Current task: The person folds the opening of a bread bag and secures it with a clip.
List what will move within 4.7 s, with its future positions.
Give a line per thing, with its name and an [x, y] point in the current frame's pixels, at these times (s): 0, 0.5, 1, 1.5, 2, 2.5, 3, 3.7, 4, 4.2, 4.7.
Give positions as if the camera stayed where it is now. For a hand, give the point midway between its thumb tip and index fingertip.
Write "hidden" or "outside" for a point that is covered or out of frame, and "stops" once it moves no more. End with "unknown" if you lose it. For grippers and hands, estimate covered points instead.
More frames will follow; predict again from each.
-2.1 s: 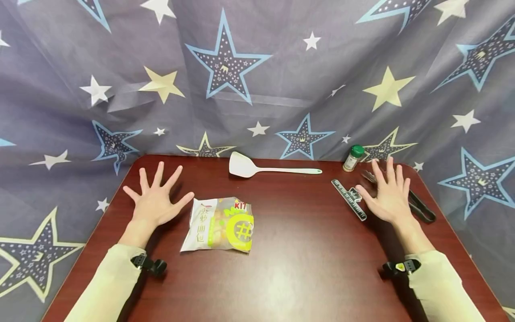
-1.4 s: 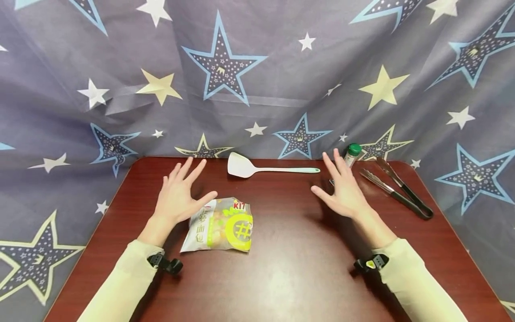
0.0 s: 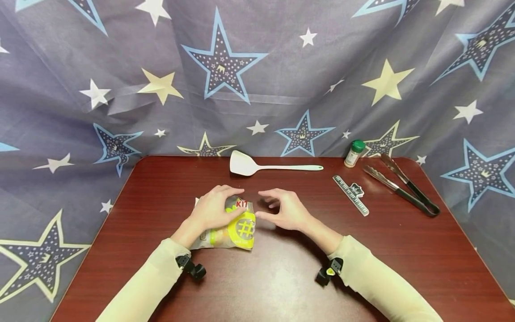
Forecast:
left hand: [240, 199] [237, 199] [233, 201] [229, 204] [228, 203] [228, 205] [224, 205] [226, 208] [224, 205] [221, 202] [220, 201]
right hand: [253, 203] [240, 210] [239, 209] [238, 211] [240, 212] [243, 211] [242, 215] [239, 210] [239, 215] stops

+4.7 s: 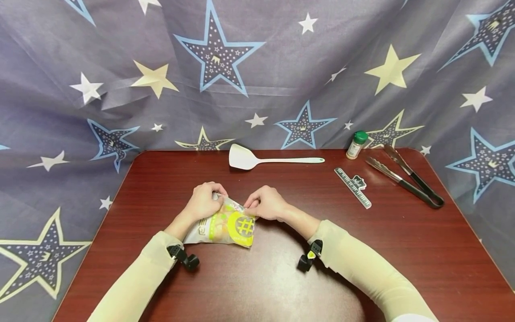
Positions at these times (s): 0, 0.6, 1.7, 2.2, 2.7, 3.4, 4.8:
piano-key patterned bag clip: [354, 187] [354, 187] [354, 187] [354, 187] [354, 188] [355, 188] [300, 193]
right hand: [240, 211] [246, 199] [343, 159] [350, 175] [351, 180] [349, 181] [290, 185]

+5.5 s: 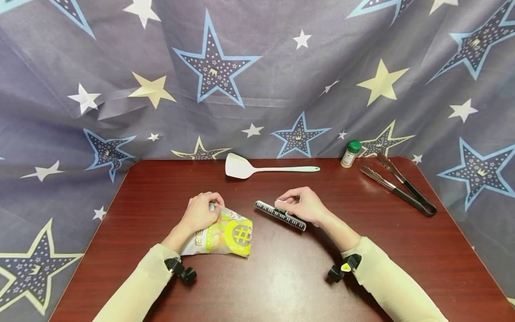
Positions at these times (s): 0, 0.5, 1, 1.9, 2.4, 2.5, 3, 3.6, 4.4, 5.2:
piano-key patterned bag clip: [281, 215] [273, 223] [267, 228] [263, 230] [263, 231] [263, 231] [263, 232] [259, 230] [252, 226] [246, 223]
left hand: [216, 208] [216, 208] [217, 208] [217, 204] [216, 218] [216, 224] [214, 232] stops
right hand: [271, 204] [263, 210] [258, 217] [255, 220] [256, 221] [256, 220] [258, 221] [255, 221] [249, 217] [244, 213]

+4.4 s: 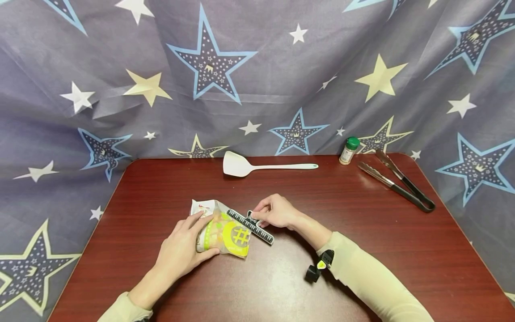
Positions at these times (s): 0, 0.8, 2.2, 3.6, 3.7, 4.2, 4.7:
piano-key patterned bag clip: [250, 224] [245, 221] [237, 216] [232, 211] stops
right hand: [247, 215] [242, 212] [233, 206] [227, 203] stops

